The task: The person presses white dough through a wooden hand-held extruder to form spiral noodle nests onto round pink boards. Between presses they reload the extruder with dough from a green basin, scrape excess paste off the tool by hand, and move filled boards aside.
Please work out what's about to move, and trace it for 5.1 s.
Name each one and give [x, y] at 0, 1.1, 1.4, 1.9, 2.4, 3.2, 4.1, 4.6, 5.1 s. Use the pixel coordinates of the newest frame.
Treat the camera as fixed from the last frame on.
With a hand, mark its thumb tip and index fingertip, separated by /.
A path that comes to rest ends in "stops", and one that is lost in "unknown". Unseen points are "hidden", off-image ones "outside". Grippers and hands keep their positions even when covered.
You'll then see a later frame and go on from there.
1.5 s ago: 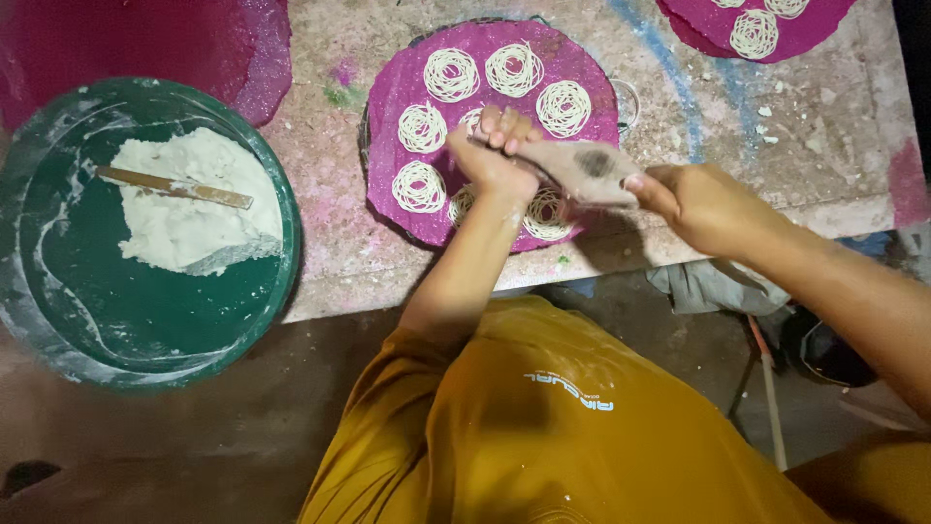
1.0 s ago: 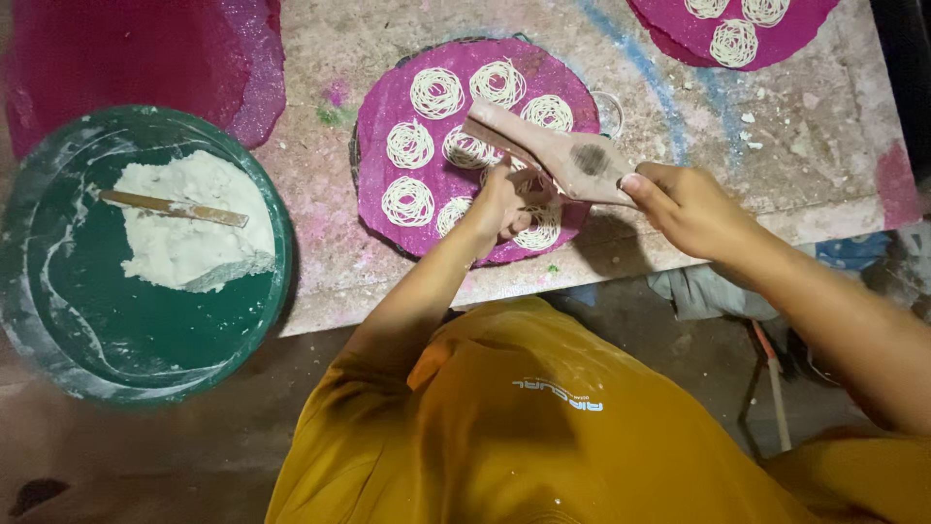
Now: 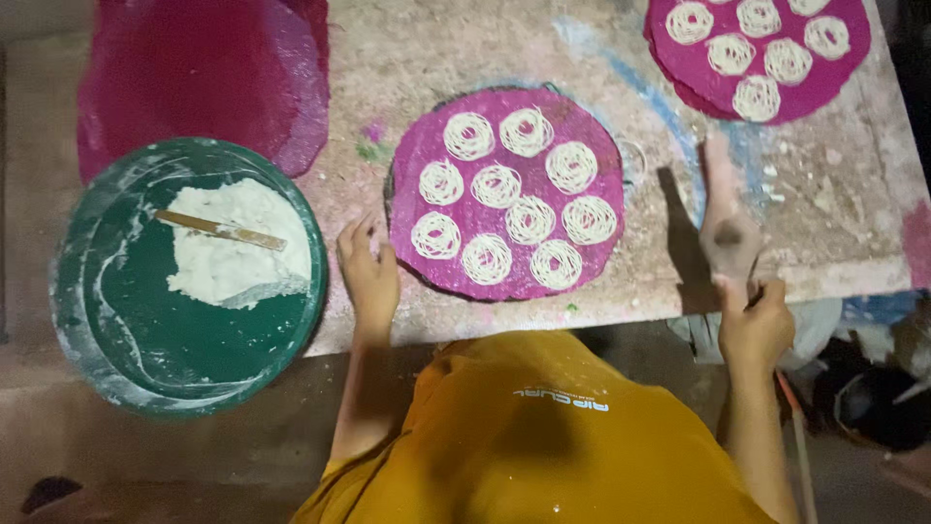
wooden hand-held dough extruder: [729, 236] [759, 223] [829, 249] [897, 314] [924, 303] [812, 199] [342, 375] [162, 313] [123, 309]
flat wooden spatula stick: [220, 230] [220, 230] [220, 230] [220, 230] [220, 230] [220, 230] [220, 230] [220, 230] [177, 189]
round pink mesh mat: [204, 80] [182, 72] [189, 75] [194, 89] [253, 61] [496, 174] [425, 161] stops
left hand: [388, 244]/[378, 214] [268, 87]/[249, 83] [288, 123]/[272, 109] [287, 128]/[274, 127] [325, 41]/[308, 10] [522, 263]/[524, 247] [341, 345]/[362, 318] [136, 364]/[169, 322] [160, 301]/[120, 294]
right hand: [720, 274]/[748, 284] [688, 256]/[705, 258] [744, 281]/[745, 278] [773, 342]/[795, 328] [802, 336]/[825, 315] [724, 264]/[733, 248] [359, 330]/[363, 293] [252, 185]/[219, 184] [210, 203]/[206, 189]

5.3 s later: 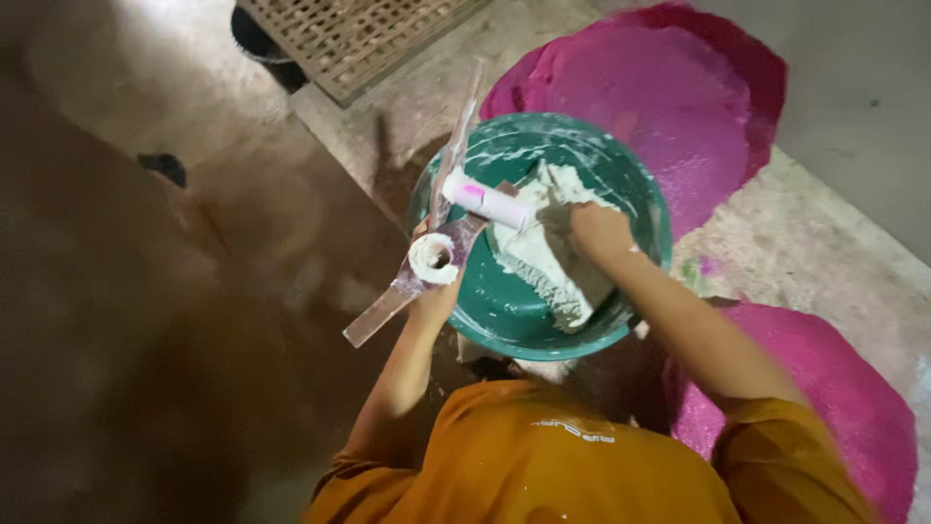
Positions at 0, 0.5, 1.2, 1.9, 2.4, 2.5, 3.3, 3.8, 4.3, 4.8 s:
wooden hand-held dough extruder: [441, 240] [437, 246] [454, 245] [522, 244] [499, 198] [509, 208] [532, 262] [530, 255] [519, 241] [488, 205]
flat wooden spatula stick: [553, 214] [497, 245] [587, 299] [578, 271] [577, 267] [591, 235] [555, 292] [544, 281] [534, 270] [535, 279]
scoop of white dough: hidden hidden [541, 299] [526, 256] [520, 219] [527, 223] [530, 274] [539, 262] [528, 253] [490, 215]
left hand: [462, 255]/[452, 234] [463, 253]/[436, 223] [480, 256]/[461, 224] [538, 270]/[539, 242] [528, 226]/[514, 189] [528, 228]/[517, 200] [538, 289]/[542, 251] [548, 293]/[552, 260] [536, 271]/[536, 212] [517, 225]/[504, 177]
right hand: [571, 217]/[575, 210] [523, 263]/[527, 266] [630, 302]/[614, 299] [636, 301]/[621, 279] [604, 297]/[589, 264] [608, 275]/[601, 243] [596, 305]/[595, 294] [583, 294]/[577, 280] [577, 290]/[576, 277] [571, 303]/[556, 267]

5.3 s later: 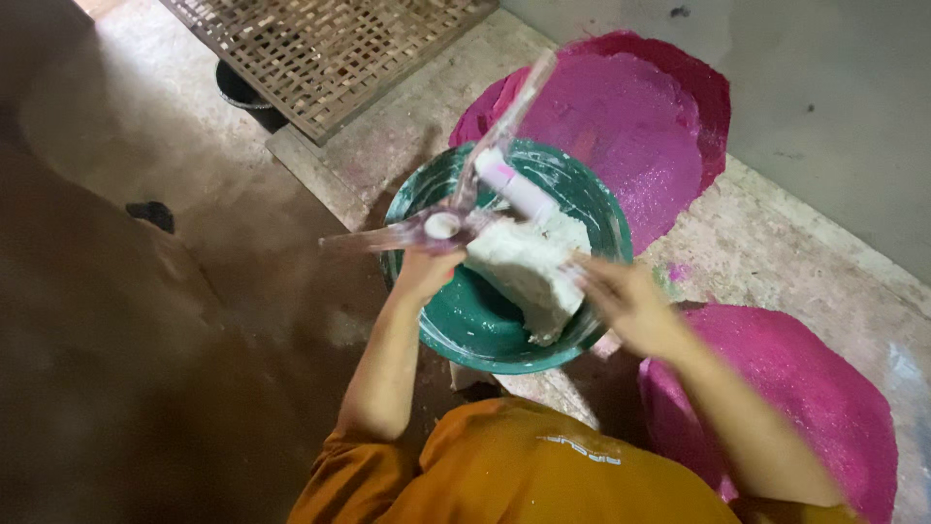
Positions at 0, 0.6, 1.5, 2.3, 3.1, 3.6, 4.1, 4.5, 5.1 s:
wooden hand-held dough extruder: [452, 217] [446, 209] [479, 230] [595, 312] [820, 491] outside outside outside [801, 487]
flat wooden spatula stick: [541, 259] [553, 219] [551, 201] [522, 262] stops
scoop of white dough: [442, 226] [458, 233] [484, 247] hidden hidden hidden hidden hidden hidden
left hand: [467, 252]/[463, 220] [451, 268]/[457, 236] [505, 250]/[489, 205] [543, 364]/[572, 328] outside/[842, 492] [737, 397]/[760, 391] [708, 372]/[728, 387] [711, 366]/[731, 388] [699, 387]/[716, 419]
right hand: [580, 279]/[564, 250] [589, 248]/[574, 218] [576, 246]/[580, 218] [683, 277]/[640, 202] outside/[830, 510] outside outside outside outside

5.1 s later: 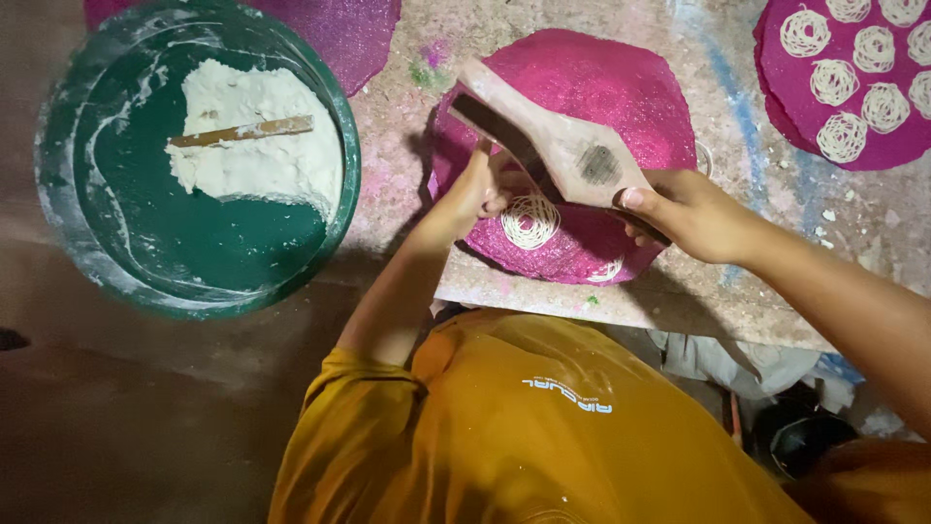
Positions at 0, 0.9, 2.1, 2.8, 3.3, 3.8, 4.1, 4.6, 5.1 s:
wooden hand-held dough extruder: [579, 163] [526, 128] [520, 95] [535, 88] [500, 66] [507, 59] [521, 32] [549, 4] [561, 54]
left hand: [481, 132]/[525, 151] [340, 55]/[387, 63] [432, 64]/[475, 77] [391, 73]/[410, 37] outside/[390, 11] outside/[392, 4] outside [480, 36]/outside outside
right hand: [626, 189]/[625, 215] [582, 148]/[602, 196] [563, 110]/[589, 146] [590, 102]/[584, 153] [542, 78]/[564, 114] [551, 66]/[571, 107] [566, 46]/[588, 75] [589, 33]/[601, 70] [620, 53]/[625, 118]

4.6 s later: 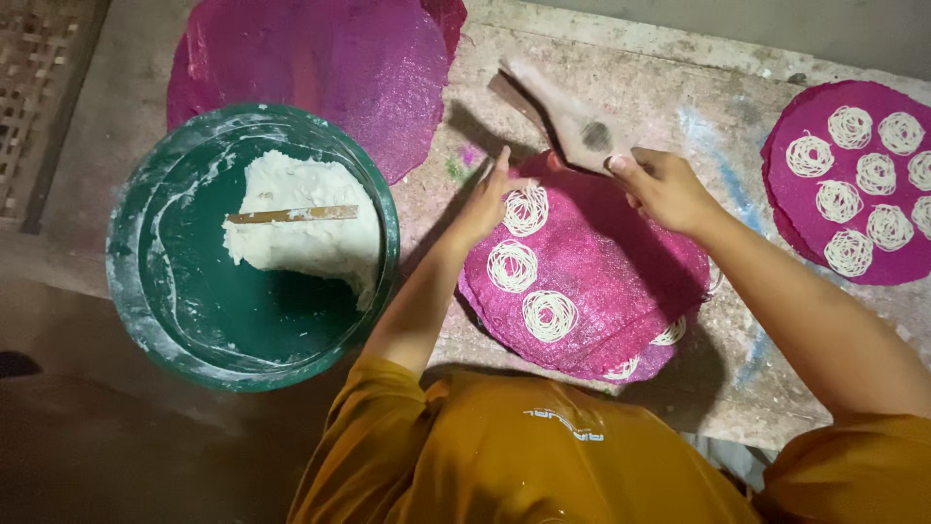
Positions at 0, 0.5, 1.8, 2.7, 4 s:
wooden hand-held dough extruder: [579, 134] [588, 179] [611, 134] [706, 161] [504, 331]
left hand: [516, 158]/[512, 120] [466, 87]/[519, 79] [516, 75]/[566, 86] [563, 156]/[574, 105] [572, 366]/[581, 356]
right hand: [614, 162]/[623, 190] [642, 182]/[645, 233] [654, 145]/[666, 173] [748, 210]/[707, 239] [595, 394]/[641, 335]

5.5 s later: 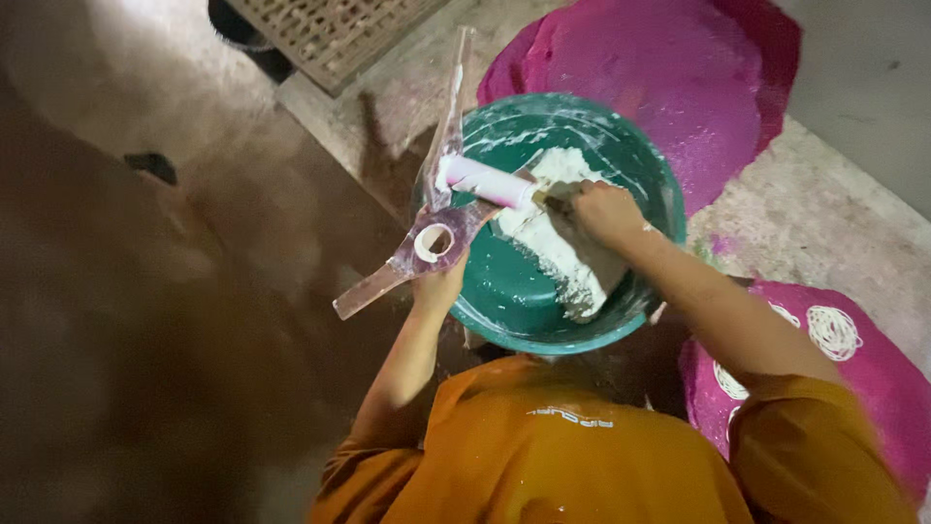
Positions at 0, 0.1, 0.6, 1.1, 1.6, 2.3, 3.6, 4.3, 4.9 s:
wooden hand-held dough extruder: [441, 226] [435, 225] [438, 226] [439, 230] [443, 229] [532, 261] [534, 235] [521, 229] [496, 201]
flat wooden spatula stick: [550, 201] [544, 200] [553, 205] [565, 258] [610, 319] hidden [570, 251] [569, 247] [549, 233]
scoop of white dough: hidden hidden hidden hidden [574, 325] [539, 277] [547, 247] [526, 237] [506, 211]
left hand: [462, 238]/[455, 222] [461, 238]/[449, 220] [465, 240]/[455, 225] [465, 242]/[455, 228] [470, 237]/[458, 220] [548, 294]/[541, 256] [554, 263]/[549, 214] [544, 264]/[547, 229] [515, 211]/[500, 172]
right hand: [556, 212]/[565, 195] [549, 214]/[554, 197] [584, 220]/[584, 209] [600, 278]/[587, 266] [668, 325]/[621, 310] [589, 301]/[569, 280] [587, 271]/[584, 257] [633, 254]/[612, 237] [576, 263]/[560, 220]

